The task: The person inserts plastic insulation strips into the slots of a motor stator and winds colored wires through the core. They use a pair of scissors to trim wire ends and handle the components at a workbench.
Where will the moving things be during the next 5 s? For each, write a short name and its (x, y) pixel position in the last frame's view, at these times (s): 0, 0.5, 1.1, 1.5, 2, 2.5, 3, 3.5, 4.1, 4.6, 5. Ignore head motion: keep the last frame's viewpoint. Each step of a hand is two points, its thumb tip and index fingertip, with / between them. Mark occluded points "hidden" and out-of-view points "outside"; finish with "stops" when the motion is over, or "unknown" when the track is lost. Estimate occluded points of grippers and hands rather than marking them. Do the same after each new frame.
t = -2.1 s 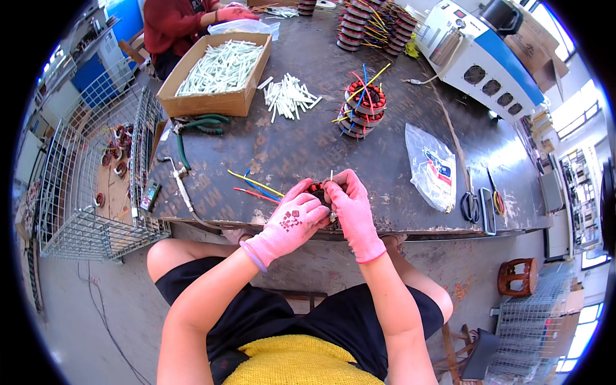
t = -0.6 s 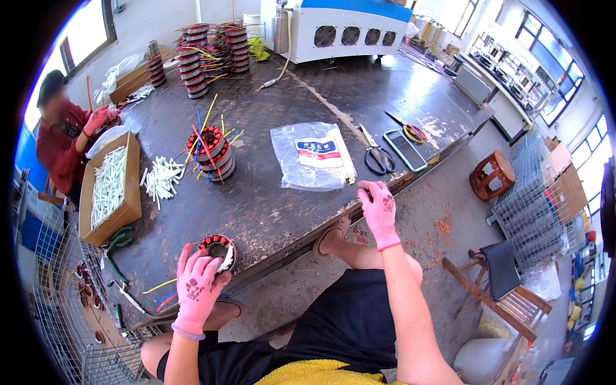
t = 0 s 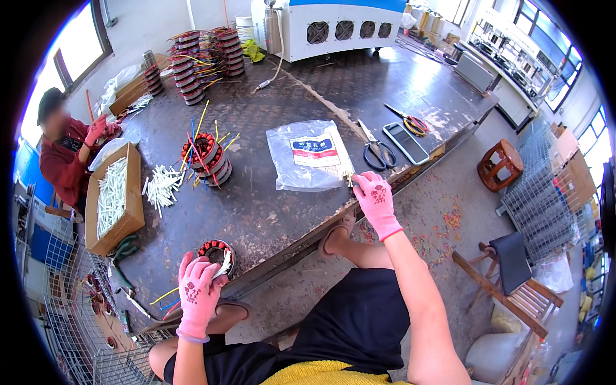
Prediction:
white plastic tie strip: (348, 179) (351, 185) (332, 239) (244, 297) (244, 298) (245, 296) (242, 297) (232, 277) stops
right hand: (353, 190)/(355, 181) (357, 200)/(355, 196) (342, 255)/(345, 250) (274, 326)/(270, 317) (271, 330)/(269, 323) (271, 329)/(269, 322) (268, 328)/(265, 322) (251, 301)/(244, 294) (241, 281)/(239, 286) stops

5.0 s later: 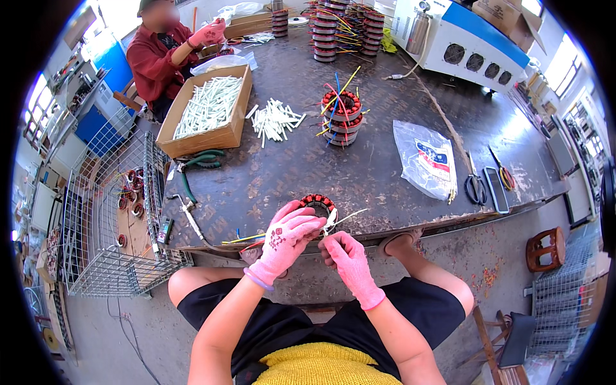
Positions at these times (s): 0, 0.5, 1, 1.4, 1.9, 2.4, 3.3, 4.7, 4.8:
motor stator with red coils and colored leads: (317, 214) (317, 213) (319, 213) (317, 211) (318, 213) (318, 215) (314, 213) (303, 214) (300, 214)
white plastic tie strip: (350, 216) (353, 215) (357, 214) (357, 213) (359, 212) (354, 228) hidden hidden hidden
white plastic tie strip: (326, 234) (328, 235) (327, 238) (326, 235) (333, 240) (338, 246) (317, 209) hidden hidden
left hand: (315, 234)/(324, 221) (320, 233)/(324, 225) (322, 230)/(325, 223) (318, 228)/(322, 220) (320, 233)/(323, 220) (320, 240)/(325, 221) (319, 238)/(319, 221) (289, 232)/(299, 222) (281, 232)/(293, 222)
right hand: (327, 240)/(322, 246) (324, 231)/(324, 244) (336, 227)/(336, 224) (329, 232)/(329, 222) (335, 240)/(336, 225) (329, 243)/(329, 241) (408, 206)/(410, 197) (459, 238)/(457, 227) (453, 242)/(451, 231)

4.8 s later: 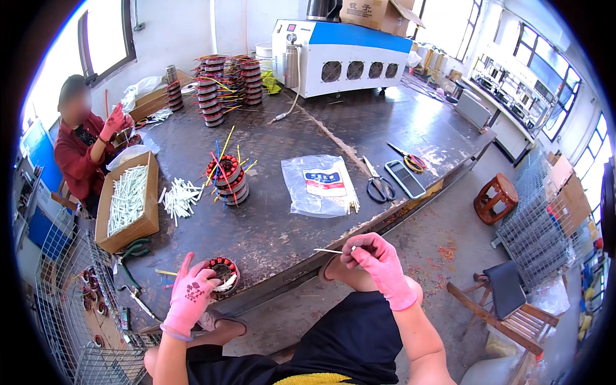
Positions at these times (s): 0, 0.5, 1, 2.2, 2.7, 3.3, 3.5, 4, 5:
white plastic tie strip: (334, 251) (327, 246) (320, 269) (243, 297) (237, 292) (226, 281) (229, 282) (232, 290) (234, 287)
left hand: (212, 295)/(217, 284) (209, 297)/(215, 286) (211, 297)/(217, 287) (233, 298)/(224, 284) (234, 300)/(225, 285) (236, 298)/(225, 280) (235, 298)/(224, 276) (235, 297)/(230, 276) (236, 296)/(232, 276)
right hand: (355, 250)/(349, 242) (337, 267)/(337, 255) (337, 263)/(333, 253) (269, 321)/(262, 315) (255, 312)/(244, 304) (250, 298)/(242, 291) (246, 294)/(238, 288) (242, 288)/(235, 288) (237, 283)/(243, 294)

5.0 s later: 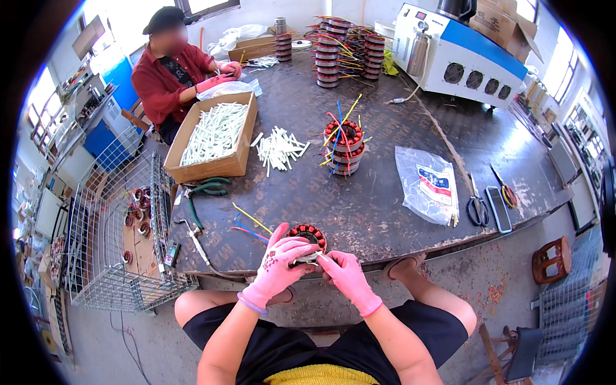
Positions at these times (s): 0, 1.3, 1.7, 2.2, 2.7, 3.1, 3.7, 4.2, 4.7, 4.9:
motor stator with red coils and colored leads: (306, 244) (310, 244) (310, 245) (310, 244) (309, 243) (308, 241) (283, 234) (284, 233) (279, 239) (279, 239)
white plastic tie strip: (314, 260) (316, 249) (328, 244) (330, 254) (303, 218) (303, 227) hidden hidden hidden hidden
large black-handled scissors: (476, 203) (476, 203) (476, 203) (476, 203) (476, 203) (483, 197) (484, 212) (334, 283) (305, 298) (306, 295)
left hand: (312, 269)/(317, 248) (320, 260)/(318, 252) (323, 264)/(317, 250) (315, 266)/(320, 249) (320, 262)/(320, 251) (318, 263)/(314, 250) (264, 254)/(269, 233) (283, 251)/(276, 235) (249, 255)/(258, 255) (245, 253)/(254, 255)
right hand: (319, 257)/(320, 270) (329, 259)/(323, 248) (325, 251)/(322, 246) (326, 255)/(327, 257) (310, 231)/(312, 231) (463, 201)/(467, 200) (487, 213)/(484, 211) (344, 294)/(333, 306) (313, 303)/(308, 319) (312, 298)/(307, 315)

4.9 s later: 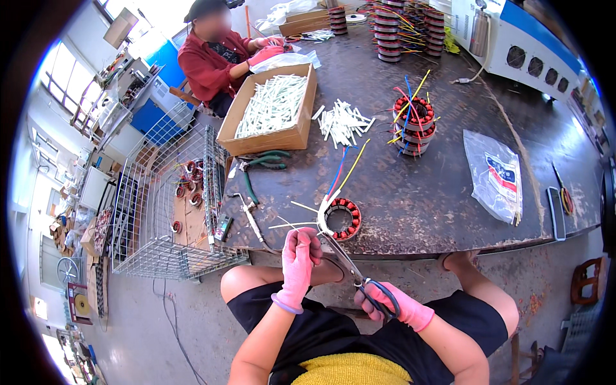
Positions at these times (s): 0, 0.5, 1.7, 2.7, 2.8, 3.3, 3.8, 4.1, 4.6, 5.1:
large black-handled scissors: (362, 282) (354, 277) (334, 272) (320, 256) (319, 255) (315, 253) (314, 250) (369, 274) (536, 202) (536, 209)
left hand: (302, 232)/(312, 235) (304, 232)/(313, 236) (291, 215)/(305, 225) (293, 205)/(306, 215) (294, 204)/(307, 214) (291, 204)/(304, 214) (288, 204)/(301, 214) (279, 201)/(297, 206) (253, 209)/(269, 215) (199, 177)/(195, 176)
right hand: (367, 286)/(359, 302) (354, 281)/(353, 296) (335, 271)/(330, 291) (334, 252)/(310, 279) (333, 250)/(310, 277) (327, 246)/(304, 272) (319, 245)/(303, 272) (374, 274)/(359, 289) (527, 205)/(535, 208) (462, 212)/(464, 197)

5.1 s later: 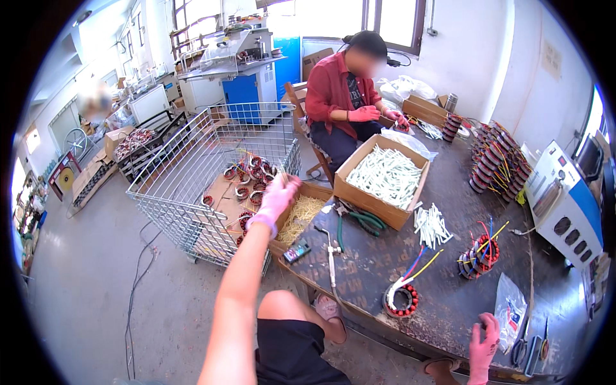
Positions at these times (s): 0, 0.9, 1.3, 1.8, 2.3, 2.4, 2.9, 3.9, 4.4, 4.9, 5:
motor stator with red coils and colored leads: (401, 300) (399, 300) (317, 198) (243, 217) (238, 216) (238, 216) hidden hidden hidden hidden hidden
left hand: (287, 186)/(281, 181) (384, 310)/(396, 300) (315, 232)/(315, 224) (251, 218)/(244, 208) (290, 191)/(268, 169) (321, 193)/(294, 165) (403, 289)/(395, 264) (403, 286)/(398, 264) (408, 290)/(401, 267) (415, 294)/(407, 270) (417, 295)/(410, 272)
right hand: (476, 329)/(482, 319) (416, 313)/(423, 303) (418, 316)/(423, 306) (421, 323)/(426, 312) (417, 314)/(422, 304) (414, 318)/(421, 308) (409, 308)/(416, 296) unknown

